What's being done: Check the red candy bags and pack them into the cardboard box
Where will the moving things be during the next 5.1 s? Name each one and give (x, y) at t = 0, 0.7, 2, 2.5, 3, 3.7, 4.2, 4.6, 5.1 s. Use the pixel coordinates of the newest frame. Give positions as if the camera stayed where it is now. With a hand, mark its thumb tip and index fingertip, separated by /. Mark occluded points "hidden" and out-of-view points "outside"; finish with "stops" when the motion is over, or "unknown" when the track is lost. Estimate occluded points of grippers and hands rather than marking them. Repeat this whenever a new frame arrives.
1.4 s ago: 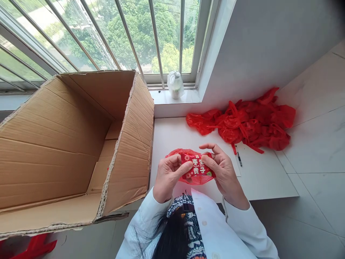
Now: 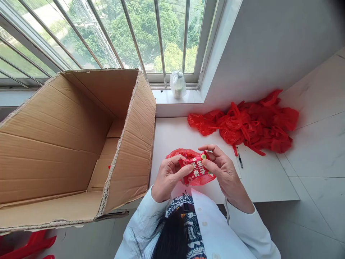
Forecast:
red candy packet with white characters: (196, 166) (195, 166) (196, 161) (193, 163) (189, 162) (192, 163) (191, 165) (192, 158) (193, 158)
left hand: (195, 166)/(192, 171) (196, 167)/(190, 172) (200, 170)/(197, 164) (199, 171)/(196, 164) (198, 168)/(190, 168) (194, 165)/(191, 162) (189, 159)/(189, 163) (191, 160)/(191, 159) (193, 162)/(192, 158)
right hand: (203, 159)/(200, 150) (202, 160)/(199, 148) (204, 157)/(204, 146) (201, 160)/(198, 153) (197, 162)/(194, 156) (196, 163)/(194, 160) (193, 161)/(192, 160) (195, 156)/(194, 155) (196, 157)/(194, 152)

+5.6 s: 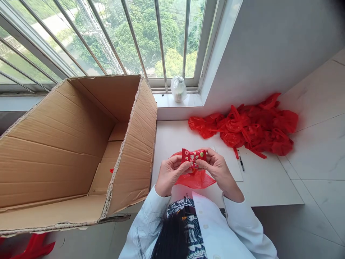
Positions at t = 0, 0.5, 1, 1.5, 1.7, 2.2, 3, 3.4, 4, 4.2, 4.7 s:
red candy packet with white characters: (194, 159) (193, 159) (197, 170) (189, 166) hidden hidden hidden hidden hidden hidden hidden
red plastic bag of candy: (193, 176) (193, 176) (188, 170) (188, 169) (189, 169) (189, 170) (190, 171) (190, 168) (185, 174) (184, 170) (185, 177)
left hand: (191, 163)/(190, 159) (188, 161)/(188, 162) (173, 170)/(176, 165) (171, 174)/(176, 173) (173, 172)/(178, 163) (172, 172)/(171, 173) (181, 179)/(181, 177) (175, 170)/(174, 168) (191, 179)/(184, 160) (191, 175)/(183, 155) (188, 167)/(191, 170)
right hand: (198, 161)/(196, 154) (196, 162)/(195, 155) (200, 168)/(198, 169) (189, 168)/(188, 167) (194, 171)/(189, 169) (213, 172)/(207, 171) (210, 168)/(211, 160) (211, 159)/(212, 152) (194, 180)/(187, 176) (195, 174)/(185, 168) (188, 163)/(184, 163)

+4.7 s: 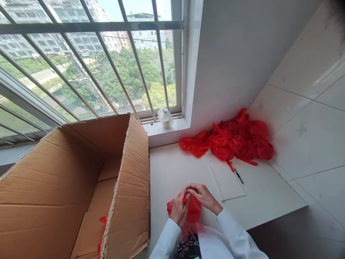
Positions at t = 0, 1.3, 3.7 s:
red plastic bag of candy: (187, 207) (188, 208) outside
left hand: (189, 194)/(192, 196) (181, 200)/(188, 200) unknown
right hand: (188, 189)/(184, 191) (189, 200)/(184, 201) outside

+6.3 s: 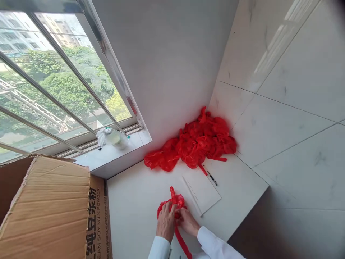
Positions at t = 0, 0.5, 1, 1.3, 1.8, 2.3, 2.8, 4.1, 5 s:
red plastic bag of candy: (174, 208) (178, 214) (178, 217) (182, 217) (177, 220) (173, 218) (172, 216) (170, 219) (170, 220)
left hand: (170, 219)/(178, 207) (174, 228)/(176, 221) (172, 219)/(174, 218) (181, 226)/(183, 217) (173, 215)/(173, 220) (169, 214)/(169, 217) (163, 212)/(163, 216) (170, 213)/(169, 210) (162, 211)/(162, 217)
right hand: (182, 221)/(174, 219) (185, 220)/(181, 217) (190, 212)/(185, 211) (188, 215)/(185, 216) (184, 211)/(184, 214) (176, 211)/(175, 212) (179, 205)/(180, 207) (176, 211)/(176, 212) (175, 209)/(173, 210)

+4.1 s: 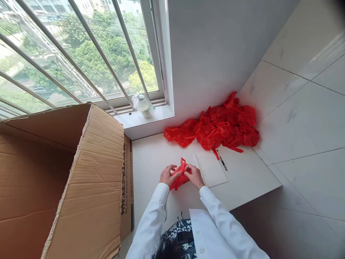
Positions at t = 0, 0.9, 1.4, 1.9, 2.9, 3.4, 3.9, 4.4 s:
red plastic bag of candy: (180, 177) (180, 177) (183, 175) (179, 170) (177, 167) (180, 168) (180, 170) (183, 167)
left hand: (180, 173)/(179, 171) (174, 170)/(173, 174) (179, 171)/(178, 171) (163, 164)/(162, 166) (153, 186)/(160, 188) (166, 174)/(162, 176) (168, 173)/(163, 176) (163, 180)/(167, 180)
right hand: (186, 173)/(186, 173) (186, 171)/(183, 172) (192, 165)/(193, 169) (195, 160)/(196, 163) (184, 175)/(182, 167) (184, 175)/(188, 179) (188, 188)/(184, 166) (192, 178)/(193, 159)

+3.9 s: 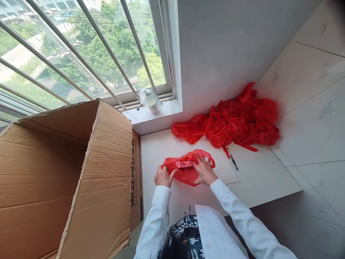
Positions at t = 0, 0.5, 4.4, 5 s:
left hand: (175, 169)/(170, 172) (170, 177)/(174, 176) (176, 176)/(173, 158) (180, 175)/(175, 157)
right hand: (195, 185)/(191, 163) (199, 176)/(201, 156) unknown

